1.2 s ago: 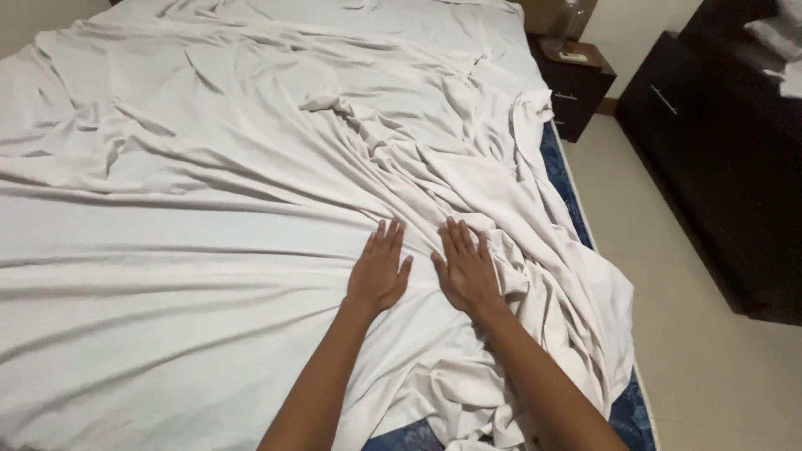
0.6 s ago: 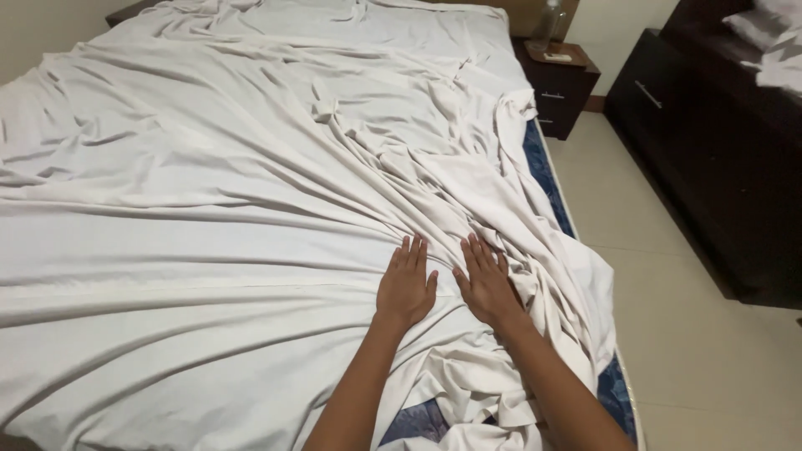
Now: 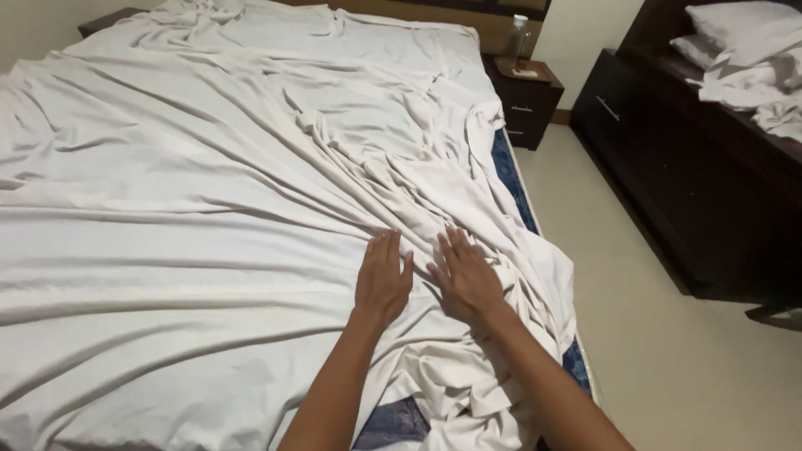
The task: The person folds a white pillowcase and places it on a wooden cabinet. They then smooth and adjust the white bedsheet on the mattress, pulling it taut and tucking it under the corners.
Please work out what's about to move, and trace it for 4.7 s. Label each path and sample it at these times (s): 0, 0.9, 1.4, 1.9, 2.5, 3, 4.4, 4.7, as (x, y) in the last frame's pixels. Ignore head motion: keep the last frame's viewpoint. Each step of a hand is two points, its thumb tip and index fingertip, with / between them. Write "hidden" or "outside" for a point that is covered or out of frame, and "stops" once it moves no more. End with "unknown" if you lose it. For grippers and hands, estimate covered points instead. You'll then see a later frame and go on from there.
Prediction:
white bedsheet: (278, 225) (338, 202) (371, 190) (368, 201) (296, 235) (298, 245) (282, 259) (297, 254)
left hand: (413, 258)/(396, 233) (489, 255)/(489, 232) (524, 246)/(524, 223) (532, 239)/(527, 220) (404, 257)/(396, 237) (407, 283)/(395, 254) (424, 284)/(409, 252) (444, 301)/(432, 272)
right hand: (436, 270)/(447, 237) (498, 256)/(509, 234) (531, 249)/(542, 229) (537, 243)/(551, 225) (414, 259)/(432, 235) (415, 284)/(431, 256) (437, 293)/(457, 256) (447, 300)/(460, 270)

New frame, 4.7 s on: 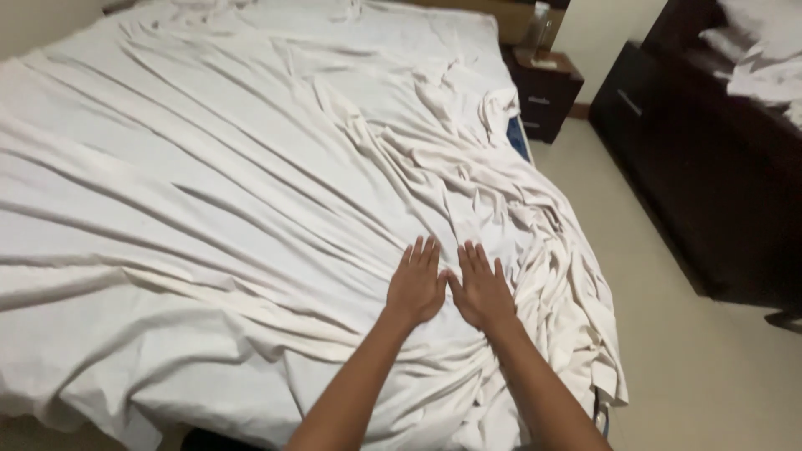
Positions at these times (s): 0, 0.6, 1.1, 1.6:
white bedsheet: (298, 219) (299, 199) outside outside
left hand: (445, 275)/(434, 247) (458, 268)/(447, 241) (504, 83)/(484, 63) outside
right hand: (448, 275)/(464, 247) (463, 270)/(482, 241) (552, 64)/(578, 43) outside

